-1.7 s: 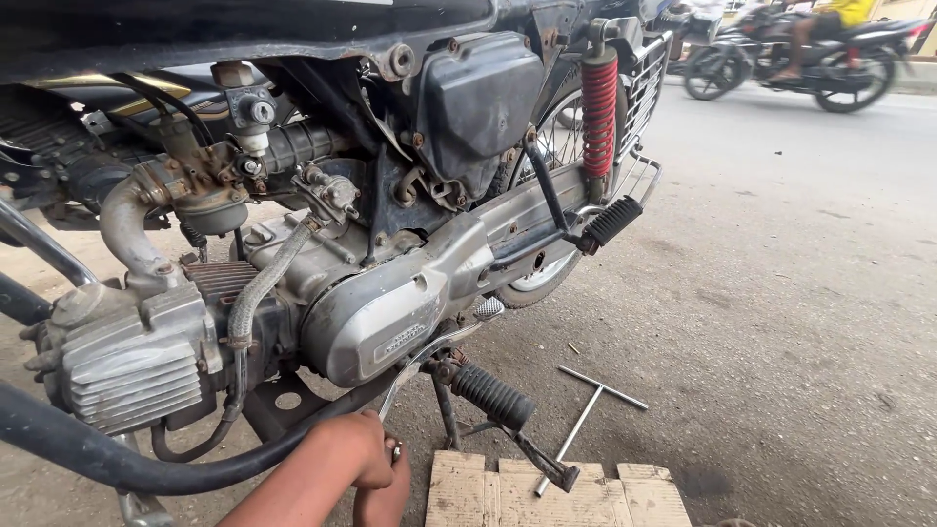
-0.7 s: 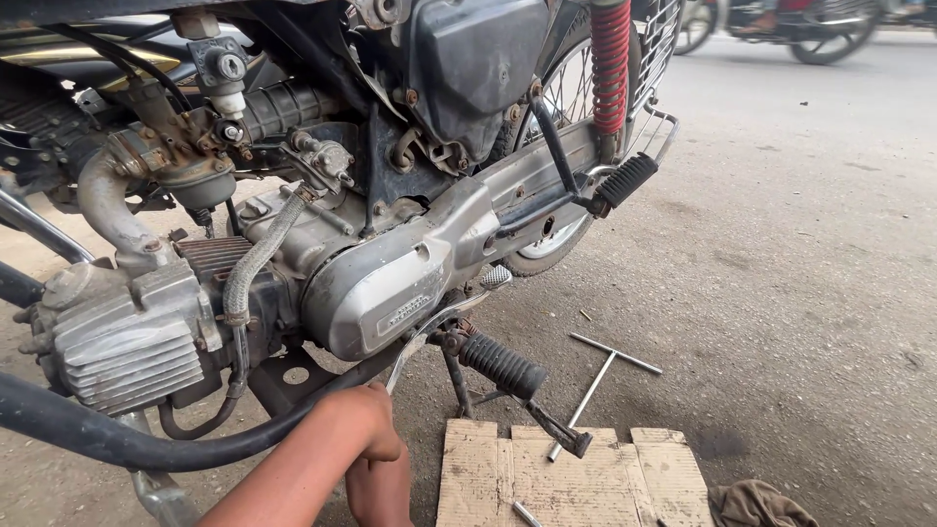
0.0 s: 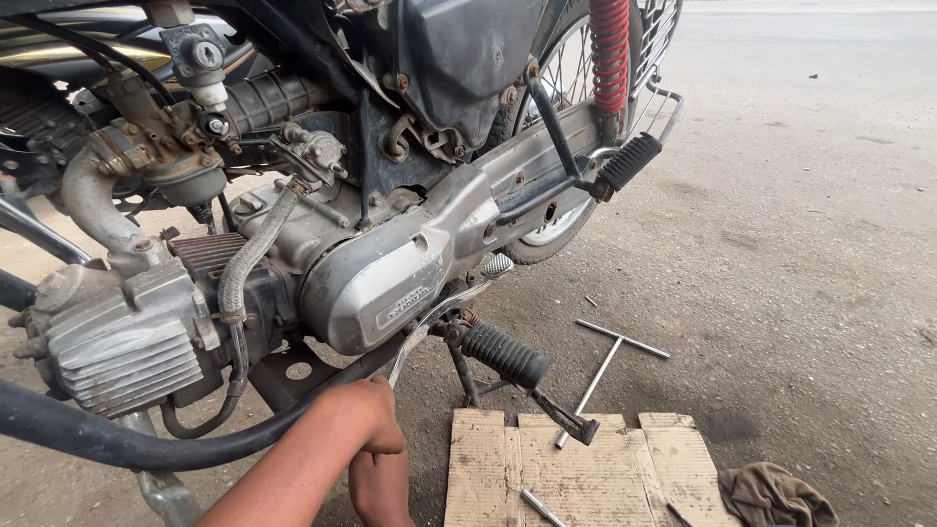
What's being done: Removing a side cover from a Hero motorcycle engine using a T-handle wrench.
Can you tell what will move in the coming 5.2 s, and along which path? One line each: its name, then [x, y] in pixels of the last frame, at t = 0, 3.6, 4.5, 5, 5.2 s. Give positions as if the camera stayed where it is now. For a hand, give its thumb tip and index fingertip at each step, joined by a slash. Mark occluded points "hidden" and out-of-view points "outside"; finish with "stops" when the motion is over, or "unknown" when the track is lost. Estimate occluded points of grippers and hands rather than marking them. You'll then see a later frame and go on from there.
left hand: [385, 446]/[364, 385] [412, 412]/[386, 391] [427, 415]/[401, 386] [431, 407]/[395, 373] [430, 404]/[396, 375]
right hand: [364, 431]/[359, 411] [491, 510]/[511, 518] [456, 360]/[457, 343] [433, 347]/[444, 324] [433, 347]/[443, 321]

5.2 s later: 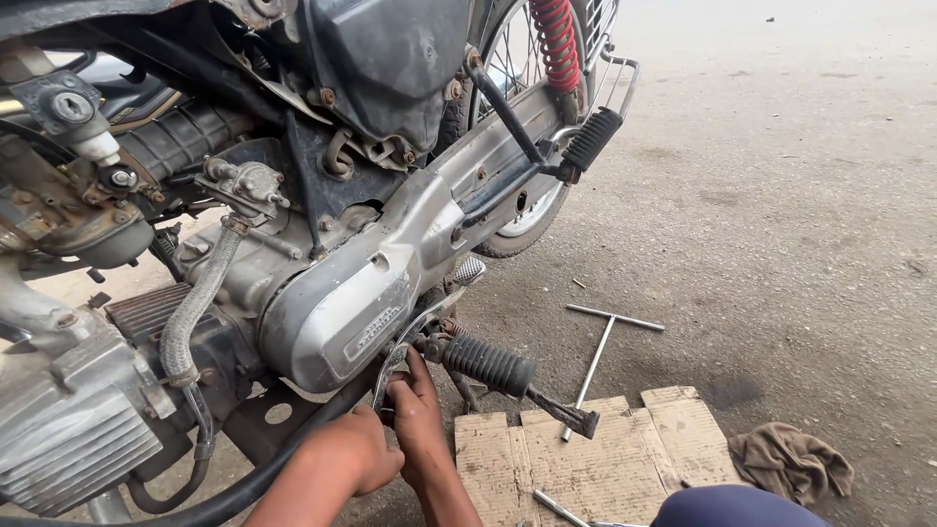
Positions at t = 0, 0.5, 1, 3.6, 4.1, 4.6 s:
left hand: [389, 456]/[352, 421] [393, 416]/[367, 389] [401, 432]/[374, 371] [390, 420]/[361, 346] [406, 438]/[367, 366] [427, 421]/[395, 379]
right hand: [392, 384]/[406, 348] [389, 386]/[405, 350] [399, 411]/[411, 368] unknown

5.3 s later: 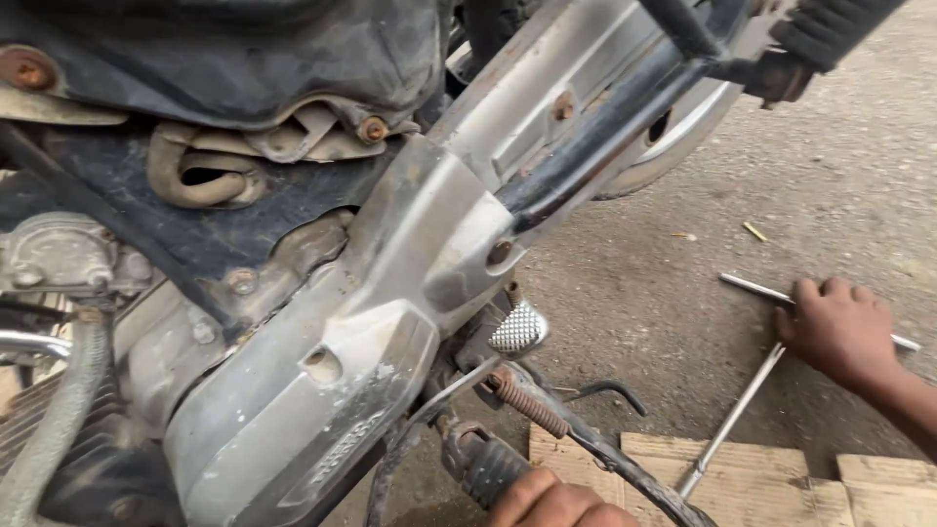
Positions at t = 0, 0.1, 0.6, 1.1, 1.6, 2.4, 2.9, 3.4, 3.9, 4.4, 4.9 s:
steel T-handle socket wrench: [750, 392] [752, 391] [707, 362] [775, 385] [823, 438] [872, 184] [898, 199] [858, 269] [821, 337] [819, 255] [775, 207]
left hand: outside outside outside [689, 522]/[650, 494] outside unknown
right hand: [777, 314]/[802, 299] [781, 316]/[800, 305] [748, 284]/[758, 268] [821, 322]/[818, 310] [791, 382]/[769, 371] [812, 175]/[843, 171] [857, 216]/[832, 211] unknown

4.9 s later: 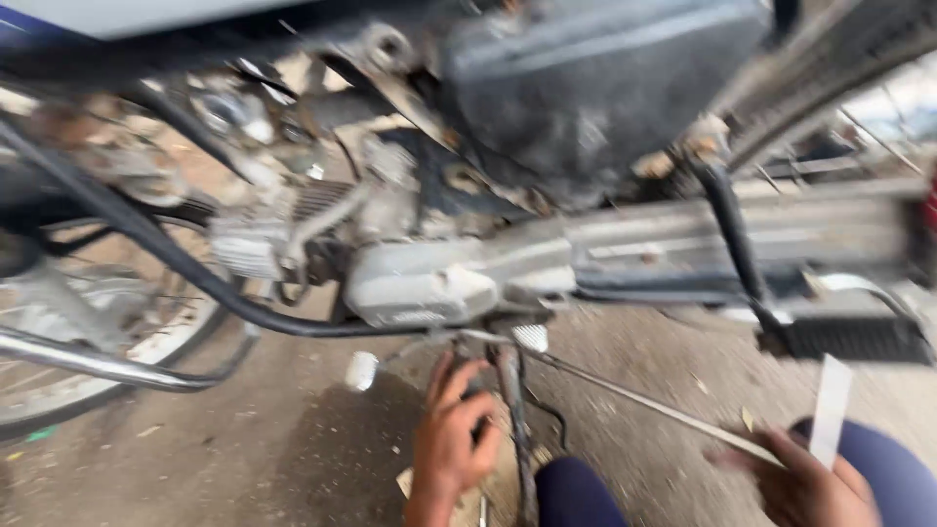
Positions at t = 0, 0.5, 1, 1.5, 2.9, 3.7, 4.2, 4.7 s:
steel T-handle socket wrench: [681, 417] [600, 369] [589, 342] [593, 350] [582, 340] [573, 351] [589, 356] [575, 355]
left hand: [486, 426]/[486, 424] [478, 412]/[475, 410] [483, 405]/[480, 403] [486, 402]/[485, 401] [667, 345]/[612, 377] [626, 326]/[661, 323] [626, 332]/[631, 316] [637, 342]/[663, 339]
right hand: [772, 426]/[735, 427] [668, 371]/[652, 380] [641, 342]/[632, 355] [643, 325]/[634, 352] [614, 341]/[625, 354] [643, 327]/[630, 342] [679, 371]/[684, 331] [649, 363]/[647, 369]

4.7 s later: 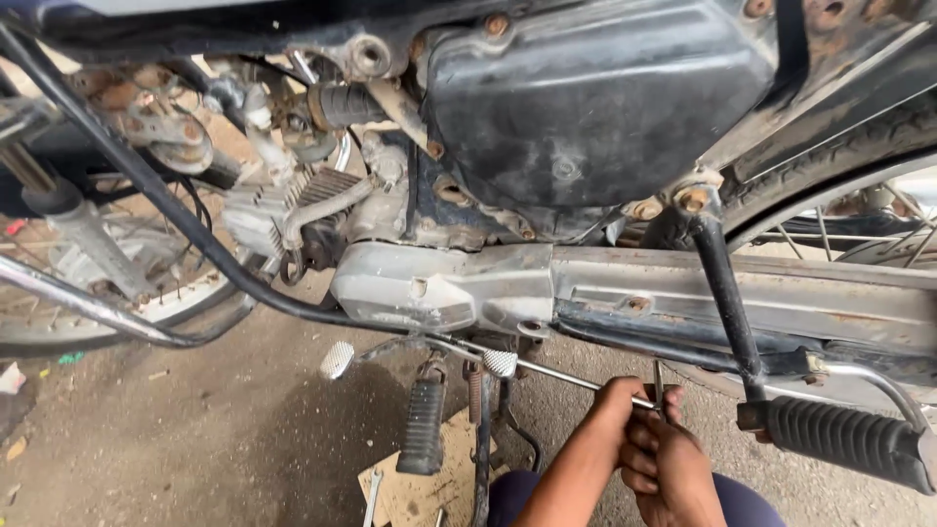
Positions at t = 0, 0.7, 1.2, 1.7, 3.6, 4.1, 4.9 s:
steel T-handle socket wrench: [575, 381] [568, 375] [565, 374] [562, 377] hidden [555, 371] [591, 386]
left hand: [647, 386]/[677, 391] [644, 375]/[666, 381] [585, 361]/[590, 346] [541, 352]/[556, 354] unknown
right hand: [649, 413]/[644, 419] [634, 414]/[624, 414] [635, 409]/[622, 416] [600, 412]/[602, 416] unknown

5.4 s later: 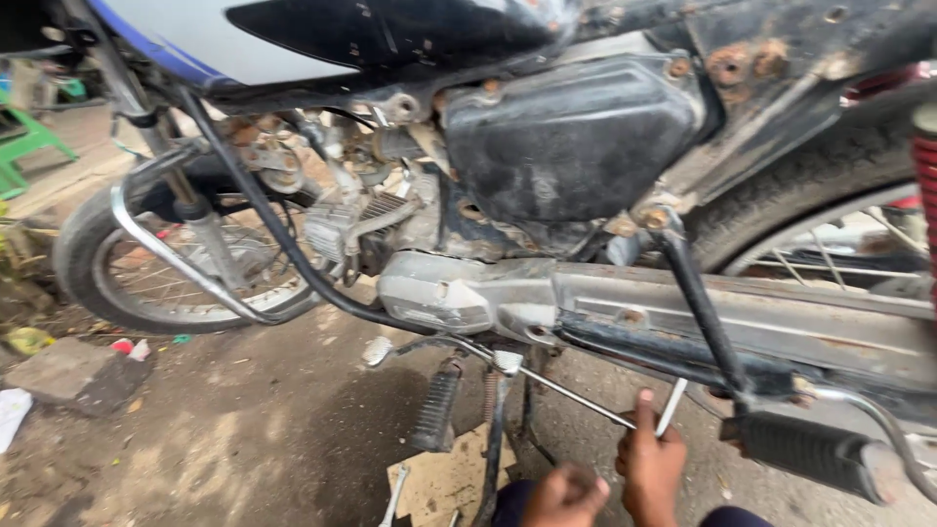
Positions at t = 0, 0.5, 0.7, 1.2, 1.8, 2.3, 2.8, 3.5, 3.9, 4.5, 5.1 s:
steel T-handle socket wrench: [583, 401] [570, 402] [553, 407] [558, 403] [570, 404] [567, 421] [577, 422] [593, 432] stops
left hand: [601, 486]/[591, 483] [616, 409]/[647, 444] [595, 418]/[623, 434] [599, 422]/[628, 436] [613, 472]/[607, 472] [627, 432]/[632, 437] [641, 439]/[652, 456] [673, 454]/[692, 433] [661, 465]/[689, 454] [650, 442]/[678, 429] [561, 397]/[574, 394]
right hand: [647, 397]/[626, 426] [638, 406]/[622, 418] [625, 417]/[611, 428] [626, 415]/[615, 432] [668, 400]/[642, 400] [673, 443]/[652, 425] [671, 444]/[648, 449] [654, 480]/[664, 465] [724, 480]/[668, 476] [683, 452]/[664, 456] [687, 451]/[660, 464]

